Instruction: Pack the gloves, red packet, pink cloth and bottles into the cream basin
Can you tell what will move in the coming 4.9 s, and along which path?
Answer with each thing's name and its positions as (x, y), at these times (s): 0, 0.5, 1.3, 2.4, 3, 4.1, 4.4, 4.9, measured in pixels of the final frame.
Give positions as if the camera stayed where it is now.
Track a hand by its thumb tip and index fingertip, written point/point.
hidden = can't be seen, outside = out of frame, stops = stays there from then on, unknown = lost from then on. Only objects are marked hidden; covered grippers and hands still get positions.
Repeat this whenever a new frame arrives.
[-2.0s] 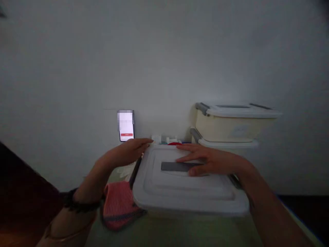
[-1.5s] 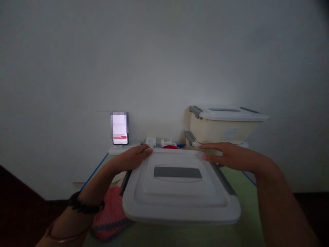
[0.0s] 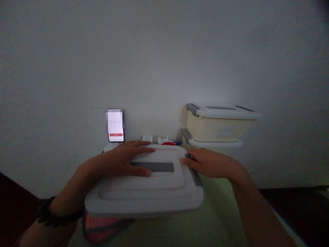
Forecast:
white lid with grey handle: (148, 178) (147, 178) (147, 177) (144, 179) (153, 164) (233, 170) (232, 184) (222, 192)
cream basin: (148, 196) (147, 197) (147, 196) (146, 197) (144, 196) (143, 182) (138, 184) (140, 184)
left hand: (149, 174)/(154, 151) (150, 172)/(154, 151) (150, 171)/(154, 151) (140, 147)/(141, 146) (129, 125)/(133, 130) (141, 148)/(140, 148) (136, 153)/(137, 154) (134, 152)/(136, 152)
right hand: (180, 160)/(187, 165) (184, 156)/(186, 164) (189, 165)/(183, 170) (142, 174)/(155, 168) (159, 152)/(169, 149) (224, 151)/(227, 162) (224, 164)/(227, 172) (214, 177)/(213, 170)

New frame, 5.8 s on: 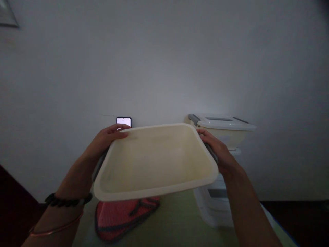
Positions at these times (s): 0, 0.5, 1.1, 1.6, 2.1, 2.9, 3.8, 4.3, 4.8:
cream basin: (156, 161) (167, 154) (174, 153) (211, 176) (227, 184) (224, 185) (238, 186) stops
left hand: (128, 133)/(129, 130) (132, 137)/(134, 131) (135, 134)/(140, 142) (173, 151)/(174, 161) (194, 165)/(193, 161) (197, 168)/(191, 161) (152, 154)/(149, 158) (142, 152)/(138, 157) (141, 156)/(142, 154)
right hand: (197, 137)/(192, 131) (204, 136)/(206, 135) (212, 138)/(209, 134) (242, 156)/(234, 156) (254, 164)/(247, 168) (252, 163)/(244, 156) (172, 159)/(168, 158) (156, 154)/(154, 152) (156, 158)/(155, 155)

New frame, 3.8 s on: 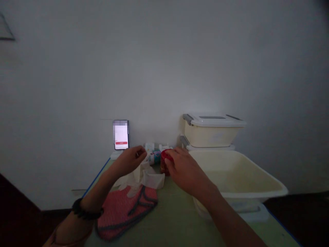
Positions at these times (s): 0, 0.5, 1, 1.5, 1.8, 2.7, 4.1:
red packet roll: (166, 161) (166, 161) (166, 161) (166, 161) (166, 161) (167, 155) (143, 150)
white latex glove: (147, 176) (147, 176) (145, 173) (147, 176) (146, 175) (138, 164) (132, 172)
left hand: (148, 155)/(145, 159) (139, 154)/(136, 158) (138, 157)/(139, 155) (136, 167)/(141, 154) (138, 163)/(142, 156) (138, 142)/(136, 143) (147, 149)/(149, 140)
right hand: (166, 158)/(163, 158) (152, 155)/(150, 153) (153, 158)/(152, 156) (153, 161)/(153, 159) (153, 162)/(154, 161) (157, 165)/(161, 152) (144, 168)/(152, 135)

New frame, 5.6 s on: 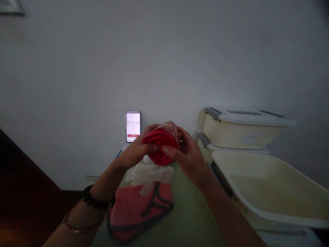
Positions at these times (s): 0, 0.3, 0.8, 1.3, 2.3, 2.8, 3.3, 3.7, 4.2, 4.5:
red packet roll: (162, 143) (164, 140) (167, 146) (169, 148) (168, 144) (169, 146) (168, 145) (168, 143) (165, 141) (167, 138)
left hand: (158, 148)/(162, 127) (164, 155)/(169, 133) (168, 166)/(165, 125) (168, 174)/(167, 121) (163, 171)/(165, 122) (165, 169)/(167, 121) (163, 168)/(165, 120) (150, 138)/(160, 122) (155, 137)/(152, 120) (155, 132)/(156, 120)
right hand: (164, 148)/(170, 127) (166, 140)/(178, 126) (167, 144)/(172, 128) (172, 138)/(166, 136) (181, 133)/(166, 134) (165, 144)/(166, 138) (160, 155)/(171, 135) (160, 159)/(177, 127) (162, 157)/(173, 125) (167, 153)/(176, 121)

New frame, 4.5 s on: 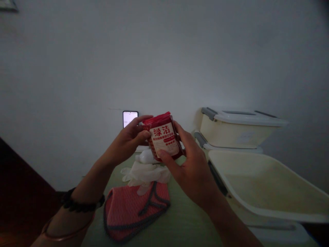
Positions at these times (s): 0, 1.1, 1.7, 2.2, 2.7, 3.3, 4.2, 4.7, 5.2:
cream basin: (263, 188) (263, 188) (263, 188) (263, 188) (251, 186) (236, 184) (196, 188) (197, 198) (197, 192)
red packet roll: (163, 137) (167, 141) (177, 142) (240, 158) (251, 176) (247, 181) (188, 183) (167, 191) hidden
left hand: (152, 131)/(153, 119) (160, 129)/(160, 125) (170, 162)/(167, 120) (234, 192)/(228, 130) unknown
right hand: (163, 151)/(172, 120) (165, 148)/(169, 131) (180, 134)/(176, 127) (240, 150)/(227, 141) (246, 167)/(236, 165) (240, 171)/(229, 166) (181, 178)/(179, 173) (163, 185)/(162, 186) unknown

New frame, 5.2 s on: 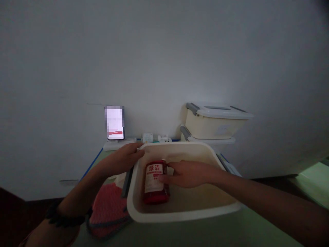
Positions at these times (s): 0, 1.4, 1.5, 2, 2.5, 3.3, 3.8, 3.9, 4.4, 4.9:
cream basin: (181, 181) (233, 170) stops
white latex glove: (137, 171) (137, 171) (137, 171) (137, 171) (137, 171) (147, 151) (163, 167) (163, 166) (162, 167) (158, 175)
left hand: (148, 151)/(149, 156) (203, 147)/(201, 150) (201, 147)/(198, 150) (191, 146)/(186, 152) (141, 160)/(135, 162) (141, 142)/(137, 142) (150, 160)/(144, 152) (146, 161)/(139, 150) (158, 175)/(156, 171) (157, 173)/(152, 164)

